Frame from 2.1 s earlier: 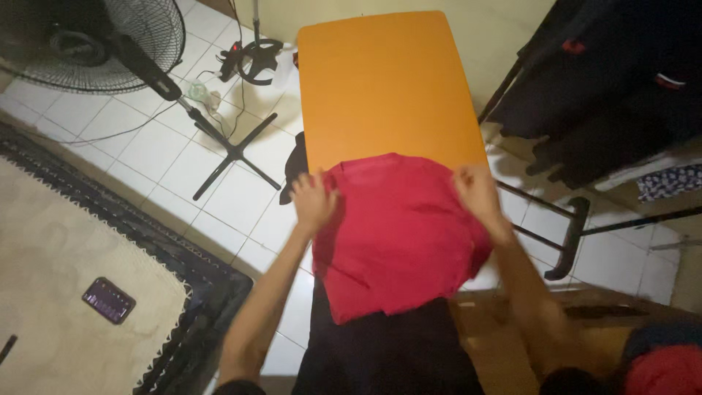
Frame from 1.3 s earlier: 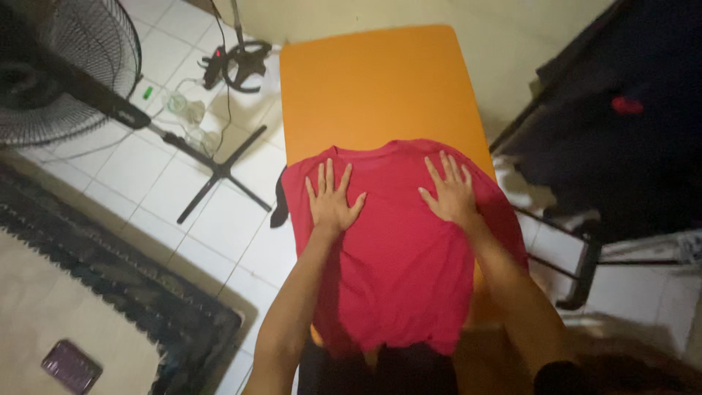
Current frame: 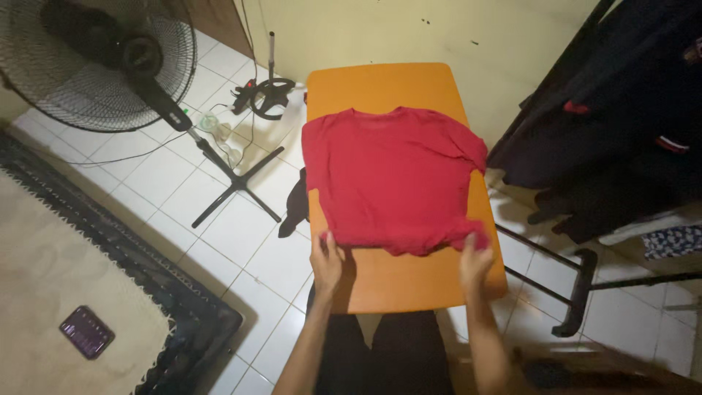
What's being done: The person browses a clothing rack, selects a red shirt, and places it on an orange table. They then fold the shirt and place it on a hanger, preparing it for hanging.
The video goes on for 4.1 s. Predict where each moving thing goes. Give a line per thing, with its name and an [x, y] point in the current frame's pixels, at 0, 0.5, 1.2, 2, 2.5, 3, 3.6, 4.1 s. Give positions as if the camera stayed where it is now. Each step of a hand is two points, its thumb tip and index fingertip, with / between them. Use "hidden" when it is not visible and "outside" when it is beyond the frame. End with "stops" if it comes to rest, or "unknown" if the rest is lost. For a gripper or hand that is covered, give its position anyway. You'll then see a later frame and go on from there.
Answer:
red t-shirt: [393, 181] [385, 213] [390, 214] [388, 224] [388, 224] [388, 225] [389, 209] [393, 215]
left hand: [330, 233]/[330, 232] [334, 298]/[296, 285] [322, 317]/[326, 306] [341, 189]/[332, 175] [334, 165]/[320, 143] [333, 160]/[318, 139] [342, 165]/[343, 143] [352, 122]/[342, 125]
right hand: [471, 229]/[485, 226] [464, 293]/[486, 283] [508, 288]/[513, 284] [450, 187]/[459, 169] [474, 154]/[480, 156] [475, 177]/[476, 181] [430, 137]/[435, 130] [403, 148]/[406, 121]

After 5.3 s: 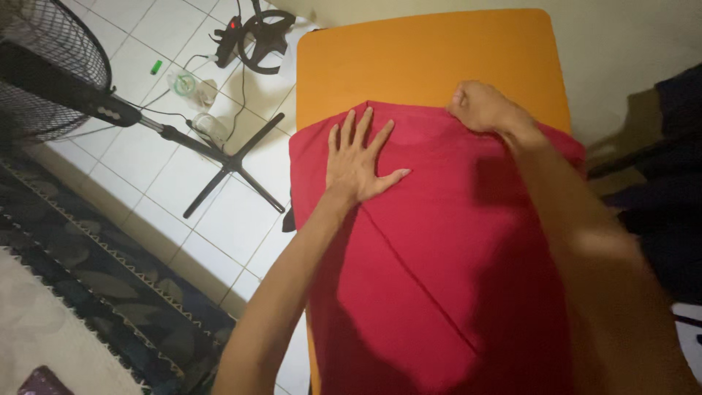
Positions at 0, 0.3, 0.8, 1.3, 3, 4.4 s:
red t-shirt: [437, 258] [434, 271] [447, 326] hidden hidden hidden
left hand: [408, 173]/[389, 120] [402, 169]/[387, 121] [385, 159]/[360, 119] [353, 359]/[325, 318] unknown
right hand: [452, 102]/[458, 109] [461, 101]/[471, 88] [479, 170]/[505, 126] [521, 323]/[542, 284] [576, 355]/[582, 339] unknown

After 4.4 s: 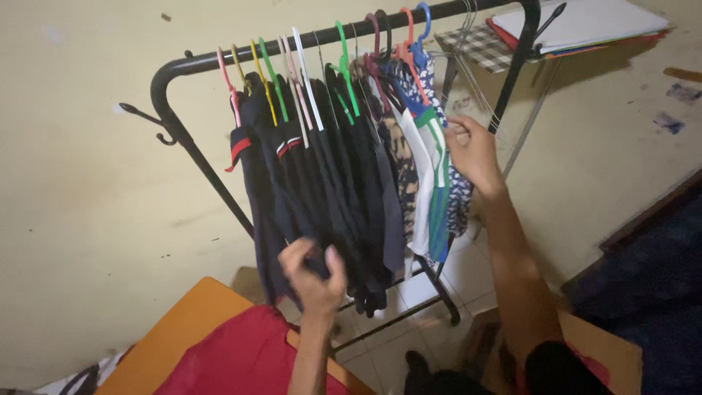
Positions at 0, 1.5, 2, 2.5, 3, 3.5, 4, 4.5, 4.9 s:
tan camouflage shirt on maroon hanger: [404, 170] [388, 166] [384, 170] [391, 167] [396, 176] [408, 175] [429, 164] stops
white shirt on black hanger: [420, 176] [420, 176] [416, 184] [428, 163] [430, 194] [444, 208] [442, 187] stops
green and blue jersey on coral hanger: [438, 176] [433, 174] [444, 182] [456, 179] [459, 170] stops
left hand: [331, 249]/[309, 244] [403, 151]/[389, 129] [420, 146]/[409, 124] [446, 170]/[429, 142] [370, 176]/[356, 160] [368, 174]/[356, 161] [367, 190]/[364, 177] [264, 177]/[228, 164] [253, 177]/[236, 165]
right hand: [447, 131]/[449, 118] [431, 106]/[436, 106] [439, 107]/[444, 106] [446, 99]/[461, 94] [387, 130]/[396, 132] [414, 120]/[425, 119] [368, 144]/[376, 143] [374, 137]/[376, 140] [390, 135]/[393, 133]

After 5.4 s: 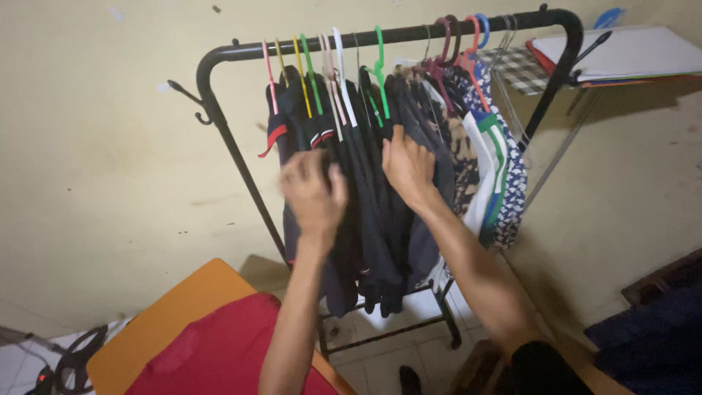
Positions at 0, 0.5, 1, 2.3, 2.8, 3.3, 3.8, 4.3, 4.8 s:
black logo t-shirt on cream hanger: [349, 197] [349, 197] [349, 197] [349, 197] [349, 197] [349, 197] [349, 197] [348, 202] [367, 210]
black t-shirt on pale pink hanger: [356, 197] [356, 197] [356, 197] [361, 204] [370, 205] [399, 195] [411, 190] [399, 175] [399, 175]
black t-shirt on white hanger: [370, 197] [370, 197] [370, 197] [393, 211] [421, 201] [439, 205] [443, 200] [426, 174] [426, 174]
black garment on wire hanger: [383, 197] [382, 192] [400, 188] [416, 187] hidden hidden hidden hidden hidden
black t-shirt on bright green hanger: [399, 195] [413, 186] [434, 187] [441, 172] stops
gray shirt on wire hanger: [430, 197] [440, 219] [446, 226] [441, 195] hidden hidden hidden hidden hidden
left hand: [334, 169]/[323, 154] [390, 168]/[374, 152] [416, 159]/[412, 148] [356, 179]/[349, 161] [388, 174]/[362, 159] [407, 173]/[398, 149] [427, 203]/[406, 173] [350, 234]/[335, 217] [390, 300]/[380, 280]
right hand: [386, 140]/[397, 133] [423, 135]/[432, 137] [435, 132]/[443, 133] [374, 140]/[383, 152] [438, 136]/[447, 145] [433, 141]/[443, 141] [433, 150]/[444, 143] [337, 214]/[348, 195] [382, 249]/[386, 233]

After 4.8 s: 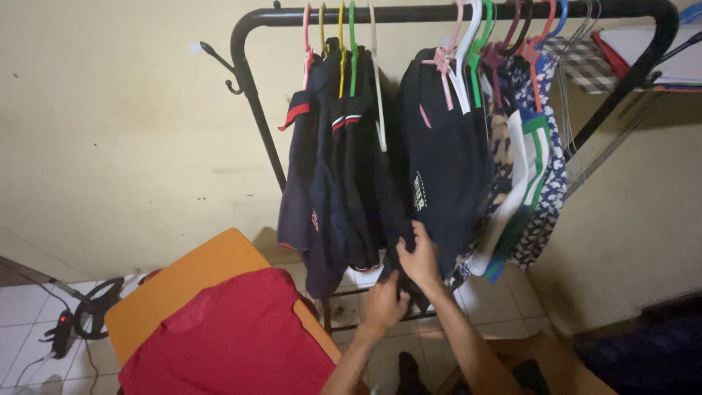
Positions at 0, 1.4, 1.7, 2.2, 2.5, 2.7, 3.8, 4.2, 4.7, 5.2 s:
black striped-cuff polo on yellow hanger: [341, 176] [341, 176] [341, 176] [341, 176] [341, 176] [341, 176] [341, 176] [341, 176] [325, 176] [351, 188]
black striped-cuff polo on green hanger: [356, 173] [356, 173] [356, 173] [356, 173] [356, 173] [356, 173] [356, 173] [362, 179] [345, 176] [376, 188]
black logo t-shirt on cream hanger: [392, 197] [348, 182] [338, 181] [387, 190] [413, 200] [426, 202] [422, 197] [420, 202] [435, 205] [441, 197]
left hand: [402, 292]/[394, 271] [348, 197]/[318, 179] [321, 164]/[308, 154] [405, 218]/[389, 192] [436, 285]/[439, 267] [433, 285]/[436, 269] [443, 295]/[447, 272] [382, 233]/[352, 196] [342, 219]/[319, 208] [395, 241]/[391, 233]
right hand: [401, 240]/[408, 224] [381, 197]/[377, 174] [402, 186]/[400, 170] [400, 203]/[401, 184] [426, 227]/[438, 208] [458, 232]/[462, 224] [410, 187]/[433, 161] [440, 145]/[448, 142] [490, 147]/[499, 147] [410, 179]/[422, 162]

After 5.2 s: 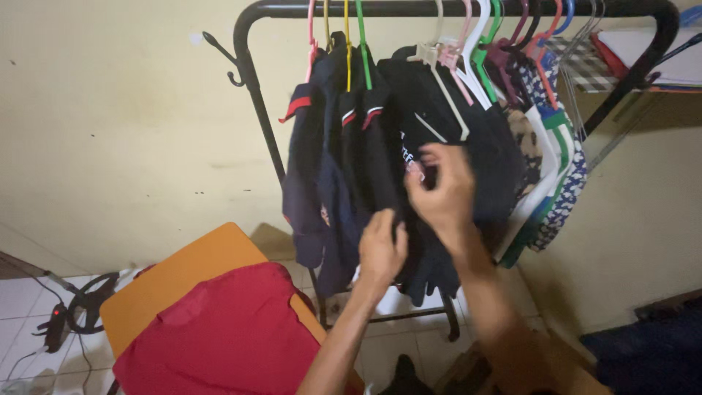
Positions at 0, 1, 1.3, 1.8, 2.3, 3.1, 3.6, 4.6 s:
navy red-cuffed polo on pink hanger: [303, 170] [303, 170] [303, 170] [303, 170] [303, 170] [291, 169] [320, 174] [310, 173]
navy badge garment on tan hanger: [333, 181] [333, 181] [333, 181] [322, 176] [325, 172] [344, 180] [357, 175] [348, 181]
black striped-cuff polo on yellow hanger: [355, 170] [359, 171] [370, 165] [384, 174] [387, 183] stops
black striped-cuff polo on green hanger: [382, 170] [407, 171] [417, 168] [407, 166] [404, 175] [394, 172] [391, 167] [396, 170]
left hand: [399, 225]/[396, 217] [370, 155]/[348, 150] [369, 151]/[362, 147] [329, 176]/[307, 160] [338, 147]/[320, 129] [305, 130]/[278, 110] [333, 131]/[327, 124] [322, 133]/[303, 114]
right hand: [416, 160]/[429, 142] [420, 130]/[430, 130] [430, 132]/[440, 129] [368, 170]/[377, 149] [381, 135]/[393, 115] [381, 132]/[390, 117] [375, 135]/[385, 119] [379, 131]/[392, 111]

